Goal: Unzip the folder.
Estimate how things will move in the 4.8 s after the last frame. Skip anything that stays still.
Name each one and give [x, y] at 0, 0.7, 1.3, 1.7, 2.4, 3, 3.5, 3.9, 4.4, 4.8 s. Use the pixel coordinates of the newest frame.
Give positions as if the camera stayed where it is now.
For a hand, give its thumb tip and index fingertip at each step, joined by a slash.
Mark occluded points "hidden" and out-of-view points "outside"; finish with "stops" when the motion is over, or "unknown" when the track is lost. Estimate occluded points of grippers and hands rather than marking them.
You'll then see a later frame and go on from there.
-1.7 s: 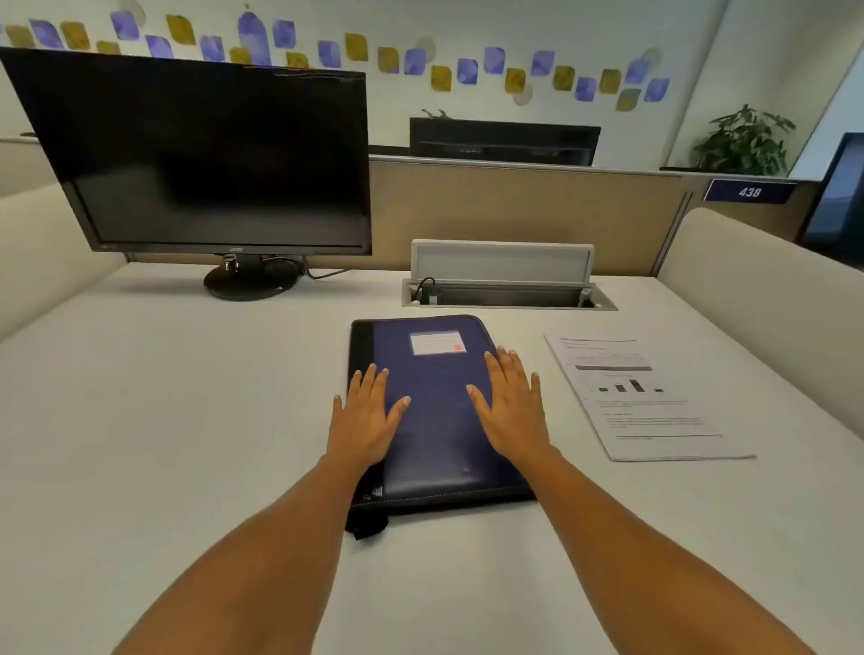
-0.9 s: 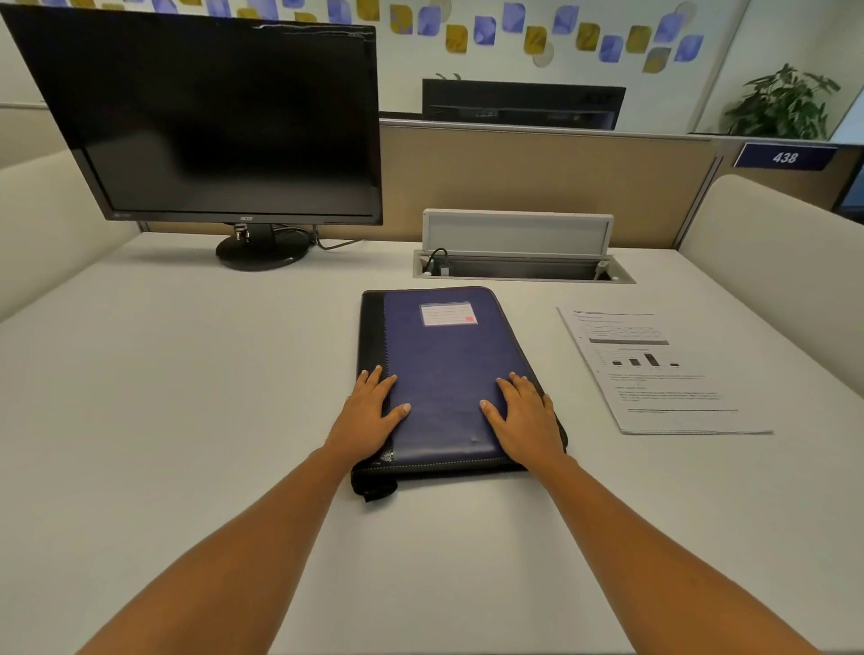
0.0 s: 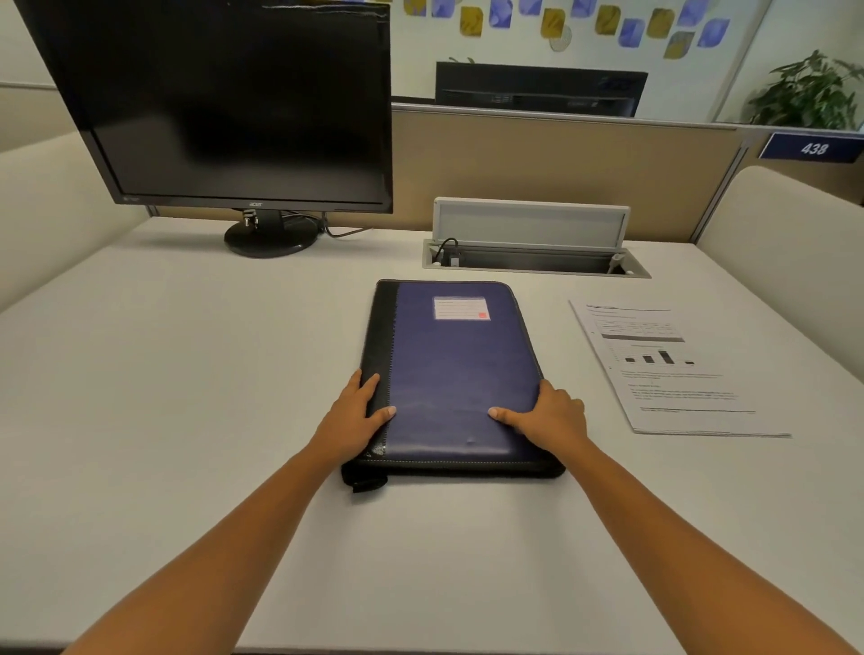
blue zippered folder with black trim: [448, 370] [395, 385] [392, 395] [383, 392] [338, 398] stops
left hand: [395, 404]/[375, 369] [389, 382]/[348, 353] [399, 406]/[364, 354] [362, 398]/[352, 342] [448, 390]/[428, 352] [459, 358]/[439, 326] [459, 359]/[438, 326] [459, 358]/[437, 326] [473, 361]/[435, 326] [474, 360]/[436, 325]
right hand: [489, 406]/[537, 385] [426, 442]/[455, 406] [492, 349]/[521, 340] [499, 366]/[532, 364] [490, 384]/[501, 406] [484, 338]/[484, 324] [483, 332]/[476, 339] [485, 339]/[478, 345] [482, 338]/[476, 340] [486, 356]/[482, 358]

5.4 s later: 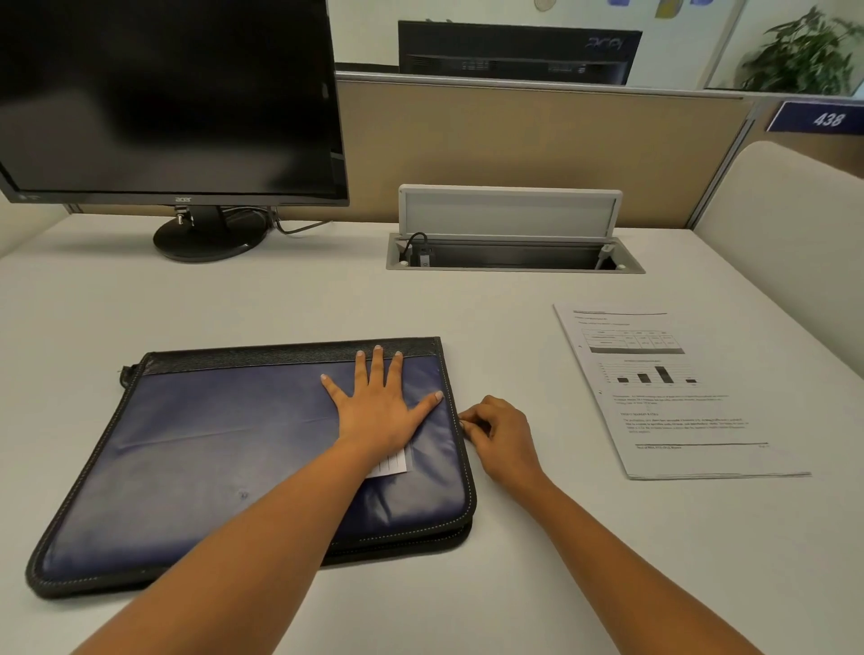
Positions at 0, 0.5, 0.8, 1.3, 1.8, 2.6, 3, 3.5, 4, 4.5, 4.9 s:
left hand: [437, 391]/[396, 346] [437, 391]/[397, 346] [428, 411]/[404, 364] [458, 507]/[435, 401] [459, 483]/[437, 400] [455, 475]/[430, 399] [436, 480]/[419, 416] stops
right hand: [464, 420]/[460, 421] [474, 458]/[468, 459] [473, 450]/[469, 450] [481, 412]/[472, 409] [494, 433]/[484, 430] [494, 463]/[492, 464] [501, 449]/[497, 451] [498, 463]/[495, 461] [499, 460]/[496, 457] [491, 471]/[493, 468] [492, 469]/[493, 466]

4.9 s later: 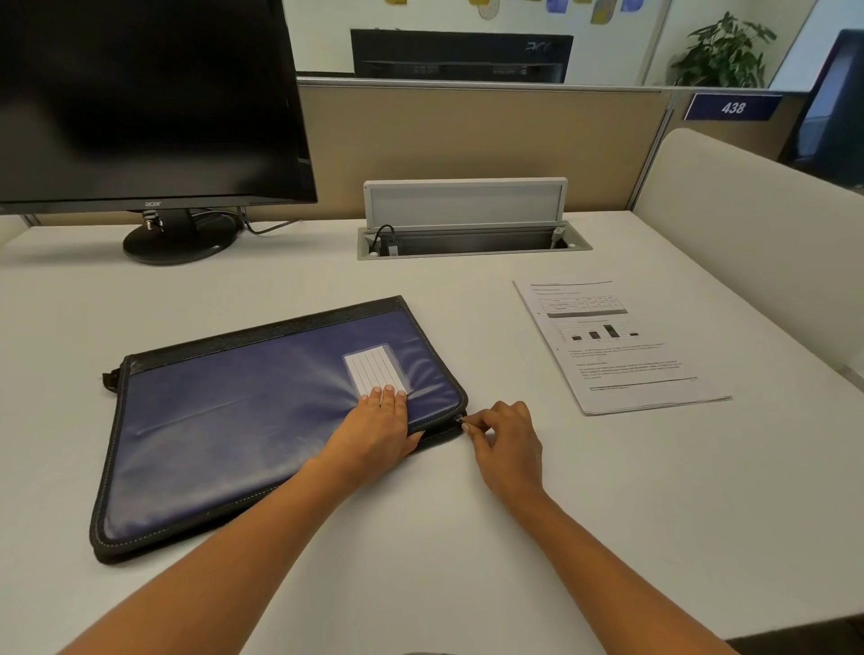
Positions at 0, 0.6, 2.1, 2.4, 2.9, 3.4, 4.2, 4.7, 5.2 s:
blue zippered folder with black trim: [267, 411] [269, 410] [279, 413] [287, 411] [289, 410] [319, 402] [332, 396] [341, 392] [349, 389]
left hand: [420, 428]/[399, 382] [429, 415]/[397, 389] [399, 433]/[381, 393] [410, 426]/[392, 386] [393, 445]/[385, 387] [395, 439]/[368, 396] [418, 405]/[391, 396] [436, 396]/[402, 401] [410, 461]/[407, 395]
right hand: [468, 417]/[469, 416] [459, 425]/[468, 444] [461, 427]/[470, 449] [432, 439]/[438, 451] [437, 432]/[449, 450] [466, 402]/[475, 422] [417, 447]/[424, 460] [426, 450]/[437, 469] [449, 419]/[440, 415]

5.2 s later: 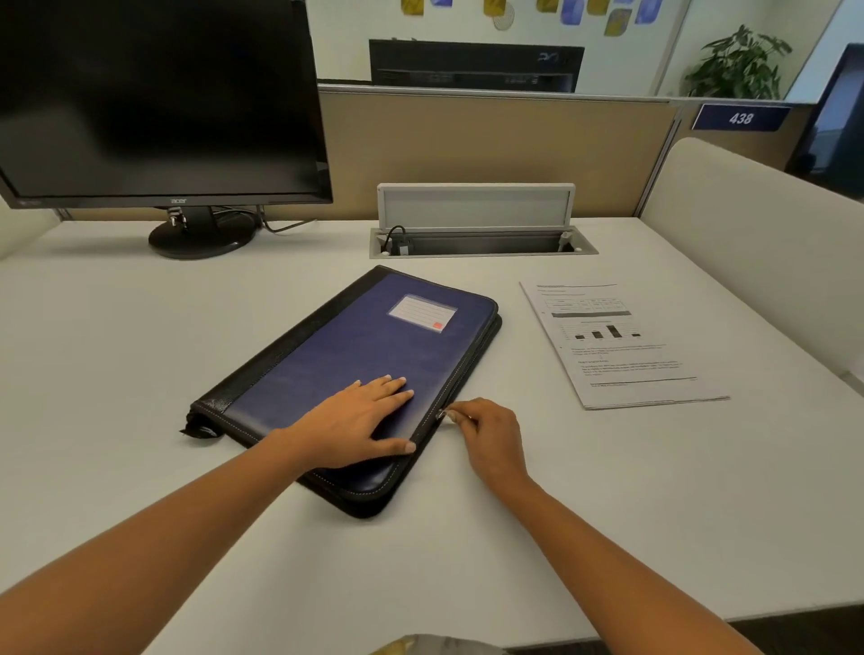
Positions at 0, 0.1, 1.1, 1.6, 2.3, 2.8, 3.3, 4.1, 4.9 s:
blue zippered folder with black trim: [359, 375] [364, 371] [385, 355] [383, 360] stops
left hand: [415, 445]/[414, 384] [410, 465]/[414, 393] [429, 454]/[433, 384] [442, 465]/[437, 398] [457, 404]/[448, 421] [458, 402]/[448, 416] [461, 406]/[443, 418] [454, 401]/[446, 389] [457, 424]/[420, 379]
right hand: [453, 408]/[445, 404] [466, 401]/[458, 397] [488, 379]/[484, 376] [490, 377]/[486, 377] [487, 392]/[481, 391] [486, 396]/[481, 396] [486, 394]/[484, 393] [479, 402]/[476, 406] [475, 396]/[475, 392]

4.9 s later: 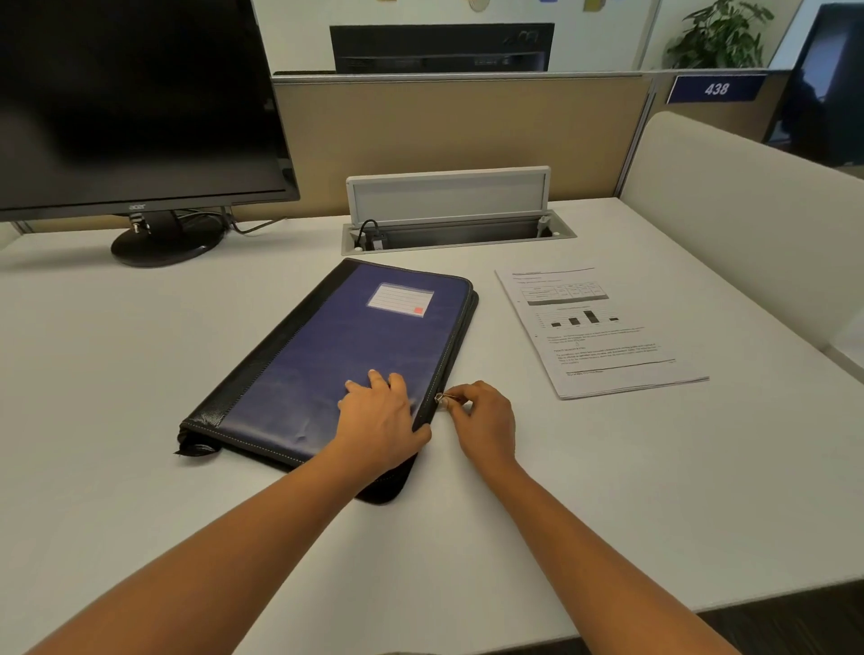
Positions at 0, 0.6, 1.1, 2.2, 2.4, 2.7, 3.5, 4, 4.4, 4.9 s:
blue zippered folder with black trim: [346, 365] [347, 364] [346, 365] [347, 365] [345, 362] [352, 358] [365, 348] [365, 346] [366, 339] [366, 338]
left hand: [430, 423]/[391, 378] [424, 417]/[394, 375] [424, 415]/[394, 375] [425, 461]/[396, 384] [406, 493]/[396, 395] [400, 466]/[394, 393] [457, 410]/[426, 373] [468, 408]/[434, 379] [396, 428]/[383, 369] [391, 419]/[378, 373]
right hand: [446, 393]/[447, 388] [449, 375]/[448, 370] [454, 359]/[453, 356] [431, 414]/[428, 411] [432, 407]/[431, 405] [442, 398]/[439, 397] [461, 428]/[460, 426] [449, 431]/[448, 432] [453, 423]/[460, 445] [401, 432]/[406, 446]

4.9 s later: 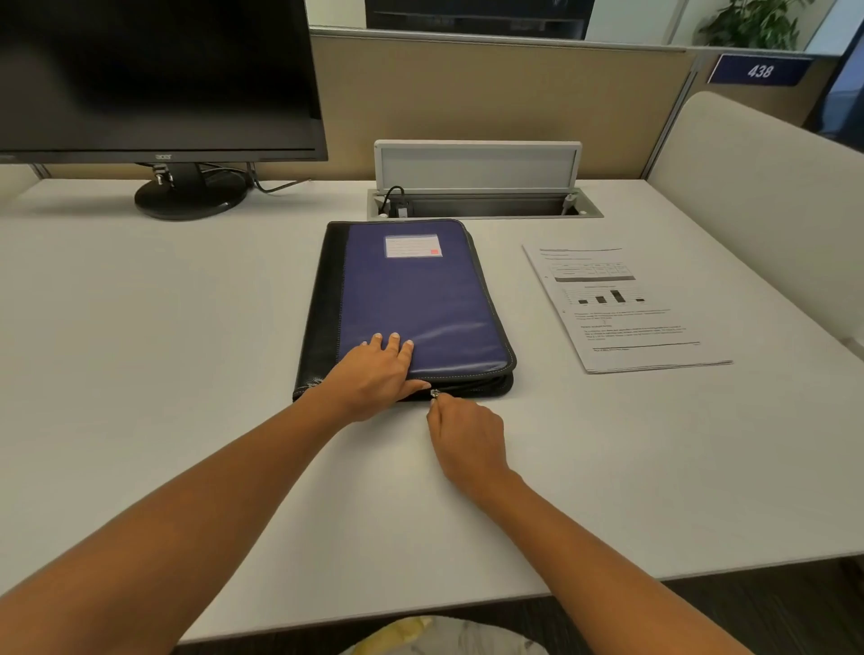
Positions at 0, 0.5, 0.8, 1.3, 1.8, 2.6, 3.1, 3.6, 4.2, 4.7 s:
left hand: [423, 382]/[409, 337] [437, 378]/[415, 347] [410, 350]/[398, 354] [384, 393]/[375, 424] [380, 408]/[379, 425] [330, 412]/[329, 432] [322, 410]/[316, 433] [338, 412]/[313, 406] [344, 412]/[332, 407] [344, 406]/[341, 401]
right hand: [435, 394]/[436, 408] [385, 403]/[387, 409] [383, 400]/[388, 411] [384, 409]/[387, 408] [404, 397]/[405, 363] [407, 390]/[405, 367] [403, 391]/[402, 369] [422, 382]/[420, 360] [366, 410]/[344, 403] [371, 403]/[361, 400]

